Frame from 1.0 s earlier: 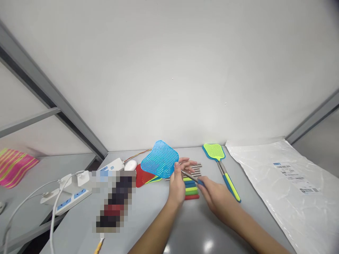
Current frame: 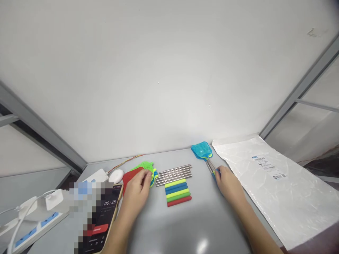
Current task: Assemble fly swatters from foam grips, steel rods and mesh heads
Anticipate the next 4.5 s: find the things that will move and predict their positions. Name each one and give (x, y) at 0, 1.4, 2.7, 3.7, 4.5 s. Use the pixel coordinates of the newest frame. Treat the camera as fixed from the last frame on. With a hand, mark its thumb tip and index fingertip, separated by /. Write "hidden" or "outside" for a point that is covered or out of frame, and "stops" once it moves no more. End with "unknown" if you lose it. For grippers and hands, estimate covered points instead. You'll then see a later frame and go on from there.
red mesh swatter head: (132, 177) (132, 180) (149, 204) (144, 218) (148, 216)
telescopic steel rod: hidden hidden hidden (174, 166) (176, 180)
left hand: (153, 176)/(154, 176) (149, 178)/(148, 169) (151, 180)/(154, 181) (165, 205)/(161, 205) (164, 195)/(160, 193)
right hand: (217, 170)/(217, 172) (216, 175)/(220, 171) (185, 170)/(183, 167) (182, 163)/(183, 166) (192, 177)/(195, 177)

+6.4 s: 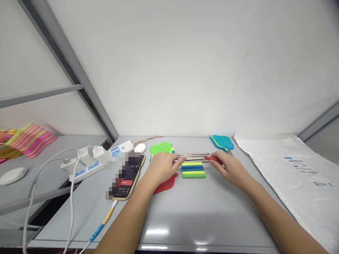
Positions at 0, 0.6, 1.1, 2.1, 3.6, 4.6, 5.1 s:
telescopic steel rod: (191, 159) (193, 161) (193, 162) (193, 165) (190, 156) (190, 156) (182, 150)
red foam grip: (216, 159) (216, 162) (215, 163) (210, 167) (207, 157) (207, 156) (198, 159)
left hand: (184, 157)/(175, 167) (187, 159)/(176, 168) (188, 160)/(178, 168) (197, 170)/(191, 169) (182, 155)/(181, 160) (182, 155)/(182, 160) (175, 144)/(172, 141)
right hand: (212, 161)/(210, 161) (211, 163)/(211, 164) (210, 165)/(211, 166) (205, 168)/(207, 170) (210, 160)/(211, 162) (219, 152)/(225, 165) (207, 164)/(212, 173)

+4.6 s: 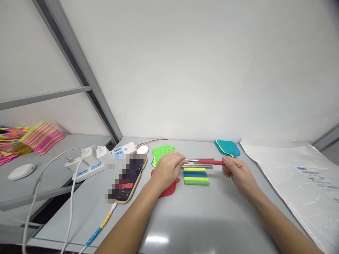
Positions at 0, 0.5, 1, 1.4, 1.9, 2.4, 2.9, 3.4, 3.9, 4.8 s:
red mesh swatter head: (166, 185) (166, 185) (166, 185) (166, 185) (166, 185) (166, 185) (166, 185) (166, 185) (166, 185) (167, 200)
telescopic steel rod: (193, 161) (185, 155) (196, 150) (201, 154) (190, 148) (186, 146) (187, 147) (181, 152) (186, 175) (196, 181)
red foam grip: (211, 162) (202, 165) (200, 181) (201, 183) (198, 177) (196, 175) (194, 175) (193, 180) (210, 184) (219, 180)
left hand: (185, 160)/(185, 166) (178, 149)/(175, 145) (200, 162)/(203, 170) (202, 166)/(204, 173) (194, 159)/(199, 165) (191, 157)/(195, 164) (191, 157)/(194, 165) (192, 164)/(190, 170) (178, 178)/(176, 174) (182, 183)/(182, 186)
right hand: (225, 159)/(231, 173) (211, 171)/(217, 181) (196, 198)/(209, 200) (196, 199)/(206, 201) (198, 199)/(211, 201) (196, 194)/(210, 199) (195, 191)/(207, 198) (196, 194)/(201, 200) (201, 182)/(203, 187) (210, 183)/(215, 186)

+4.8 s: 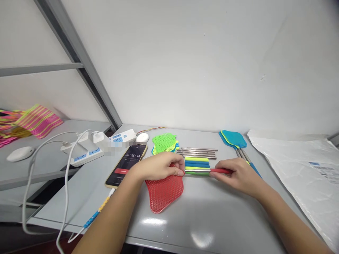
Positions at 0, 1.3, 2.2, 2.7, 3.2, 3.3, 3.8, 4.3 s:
red mesh swatter head: (165, 190) (157, 191) (170, 132) (167, 132) (168, 133) (169, 133) (164, 134) (156, 134)
telescopic steel rod: (197, 171) (191, 178) (201, 150) (194, 155) (195, 155) (195, 156) (193, 156) (192, 158)
red foam grip: (222, 171) (216, 177) (222, 161) (212, 170) stops
left hand: (182, 172)/(183, 175) (190, 169)/(189, 172) (175, 134)/(184, 134) (179, 138)/(186, 140) (181, 140)/(189, 144) (183, 140)/(189, 143) (192, 147)/(203, 154) (181, 142)/(195, 147)
right hand: (213, 173)/(217, 177) (206, 178)/(222, 182) (212, 159)/(218, 167) (206, 167)/(204, 172) (205, 167)/(205, 174) (206, 166)/(205, 173) (203, 171)/(199, 172) (204, 169)/(202, 174)

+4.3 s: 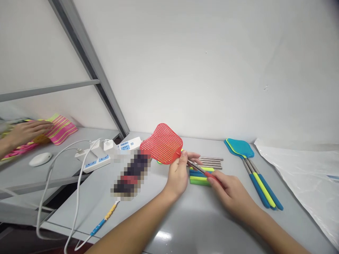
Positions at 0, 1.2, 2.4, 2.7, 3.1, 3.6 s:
red mesh swatter head: (162, 144) (186, 140) (161, 122) (147, 118) (157, 116) (139, 109)
telescopic steel rod: (197, 167) (207, 178) (194, 161) (187, 163) (194, 159) (185, 158)
red foam grip: (216, 181) (233, 223) (239, 218) (241, 222) (245, 221) (241, 220)
left hand: (185, 151)/(200, 157) (208, 168)/(223, 172) (195, 154)/(204, 170) (179, 145)/(188, 160) (206, 166)/(210, 177) (185, 150)/(192, 163)
right hand: (209, 180)/(207, 185) (208, 177)/(208, 194) (206, 177)/(216, 197) (203, 180)/(217, 201) (208, 176)/(221, 197) (203, 179)/(217, 199)

